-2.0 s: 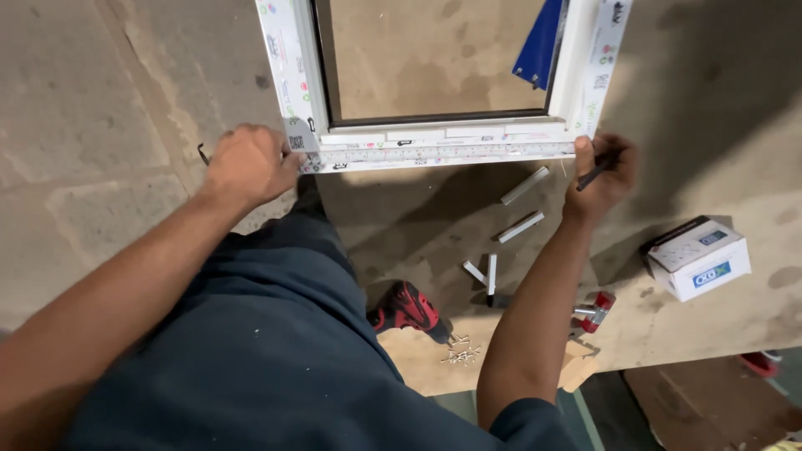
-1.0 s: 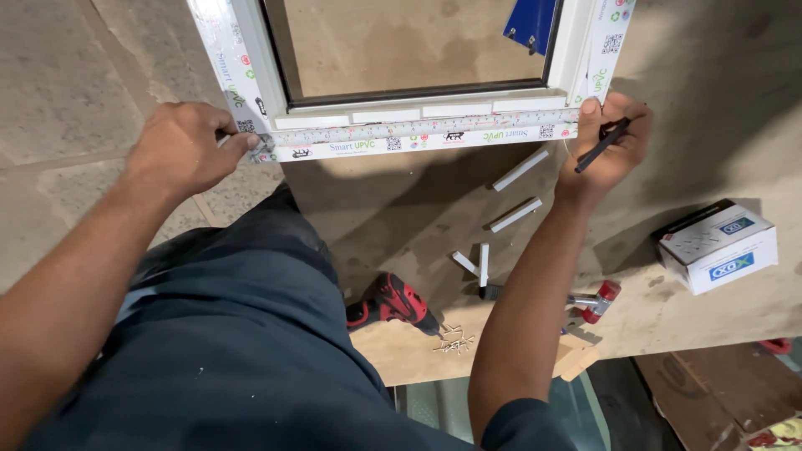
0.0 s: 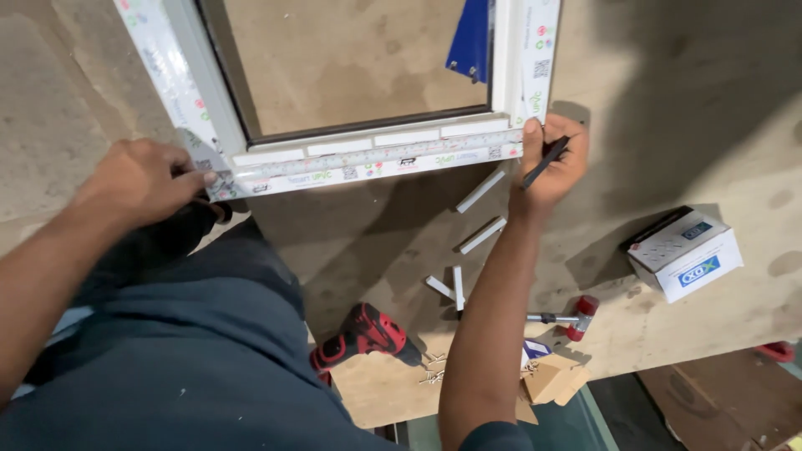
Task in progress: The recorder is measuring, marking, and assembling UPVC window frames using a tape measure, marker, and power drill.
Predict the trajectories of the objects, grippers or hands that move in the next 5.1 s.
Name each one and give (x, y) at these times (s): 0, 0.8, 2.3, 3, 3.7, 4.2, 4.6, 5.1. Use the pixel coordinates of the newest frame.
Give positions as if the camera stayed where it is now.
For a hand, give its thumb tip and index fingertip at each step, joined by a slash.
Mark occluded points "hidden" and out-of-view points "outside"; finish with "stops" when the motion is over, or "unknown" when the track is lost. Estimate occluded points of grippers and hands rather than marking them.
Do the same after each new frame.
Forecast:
white and blue tape measure: (190, 179) (177, 177) outside outside outside outside outside outside
black marker pen: (545, 163) (530, 161) outside outside outside outside outside (77, 28)
right hand: (534, 121)/(546, 122) (501, 123)/(555, 109) unknown

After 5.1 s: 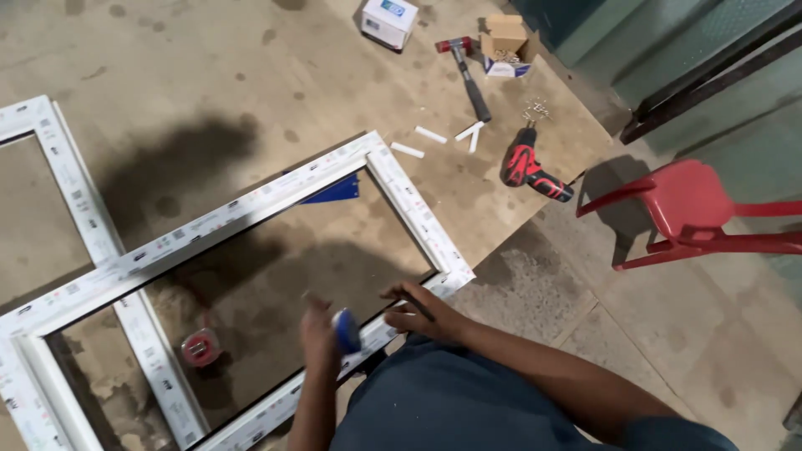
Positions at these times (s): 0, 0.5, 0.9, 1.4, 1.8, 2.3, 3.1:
small white UPVC window frame: (238, 313) (238, 313) (238, 313) (238, 313) (238, 313) (238, 313) (256, 318)
white and blue tape measure: (346, 332) (452, 188) (434, 97) (433, 85) stops
black marker pen: (417, 306) (421, 290) (459, 272) (528, 190) (523, 214) (512, 211) (447, 100)
left hand: (307, 299)/(330, 308) (430, 283)/(418, 273) (476, 263)/(474, 258) (542, 225)/(533, 209) (535, 233)/(521, 217) (537, 201)/(522, 207) (353, 189)/(331, 164)
right hand: (390, 318)/(386, 298) (465, 190)/(468, 160) (461, 108)/(455, 113) (537, 198)/(532, 200) (536, 222)/(531, 221) (527, 167)/(530, 192) (470, 126)/(476, 107)

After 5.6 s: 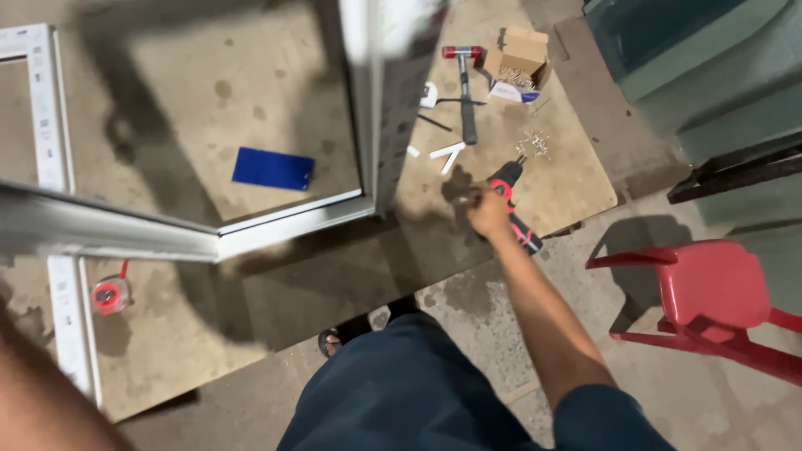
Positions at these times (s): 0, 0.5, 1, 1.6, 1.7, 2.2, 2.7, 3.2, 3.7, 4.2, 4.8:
short white plastic strip: (446, 150) (451, 152) (476, 170) (395, 279) (385, 283) (345, 303) (444, 242) (461, 276) (451, 297) (460, 298) (468, 325)
right hand: (466, 199)/(473, 184) (452, 158)/(463, 135) (471, 180)/(471, 169) (403, 290)/(403, 283) (394, 304)/(397, 295) (536, 167)/(538, 165) (521, 148)/(523, 152) (477, 276)/(472, 271) (467, 300)/(468, 293) (476, 302)/(482, 297) (469, 315)/(458, 298)

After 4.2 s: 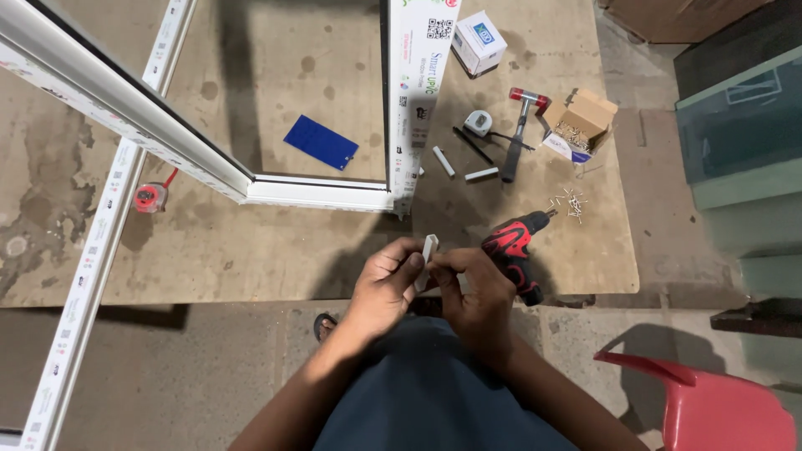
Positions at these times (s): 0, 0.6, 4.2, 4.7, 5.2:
short white plastic strip: (426, 259) (427, 295) (357, 202) (355, 199) (343, 244)
red and black cordless drill: (515, 248) (515, 248) (483, 206) hidden hidden
left hand: (419, 257)/(431, 249) (420, 293)/(415, 290) (357, 200)/(355, 196) (355, 200)/(354, 196) (324, 240)/(334, 236)
right hand: (436, 262)/(442, 258) (432, 286)/(428, 268) (462, 196)/(461, 199) unknown

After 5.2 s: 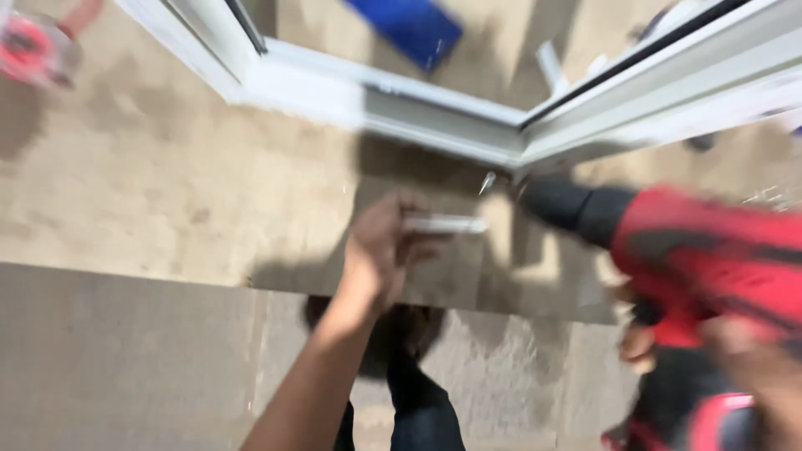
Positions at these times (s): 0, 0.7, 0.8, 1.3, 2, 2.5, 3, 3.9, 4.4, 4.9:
short white plastic strip: (444, 224) outside outside outside outside outside (419, 226) (481, 134) (491, 133) (493, 134)
red and black cordless drill: hidden hidden hidden hidden outside outside outside (654, 319) hidden hidden
small silver screw: hidden hidden hidden outside outside (618, 421) (633, 274) (495, 207) hidden hidden
left hand: (407, 211)/(426, 205) outside outside outside outside outside (403, 194)/(405, 215) (452, 139)/(463, 123) (460, 142)/(468, 122) (463, 141)/(469, 128)

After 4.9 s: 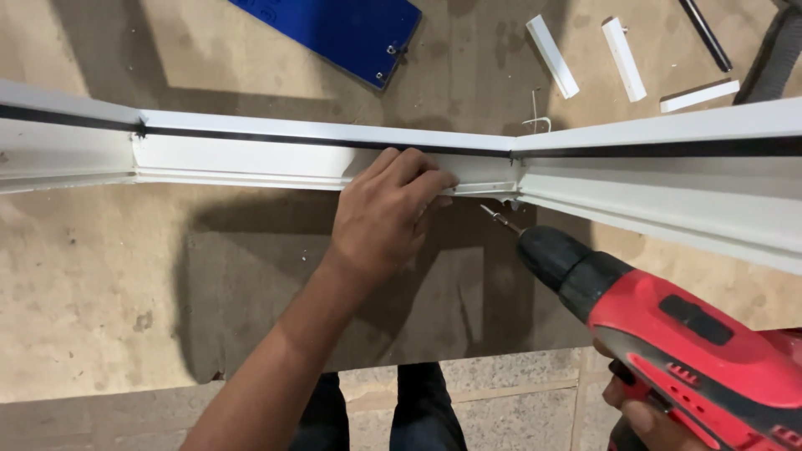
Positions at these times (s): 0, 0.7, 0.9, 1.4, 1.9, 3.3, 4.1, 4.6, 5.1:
short white plastic strip: (481, 188) (480, 197) (477, 197) (466, 197) (464, 189) (468, 204) (471, 200) stops
red and black cordless drill: hidden (666, 325) (666, 315) (670, 299) (638, 262) (611, 295) (578, 245) (578, 243) (570, 225)
small silver screw: hidden (476, 207) (470, 210) (448, 215) (444, 205) hidden hidden hidden hidden
left hand: (443, 199)/(448, 184) (443, 208)/(448, 195) (443, 207)/(447, 195) (441, 207)/(446, 192) (434, 203)/(445, 190) (434, 205)/(436, 196) (437, 198)/(442, 189) (437, 196)/(442, 183) (440, 195)/(439, 182)

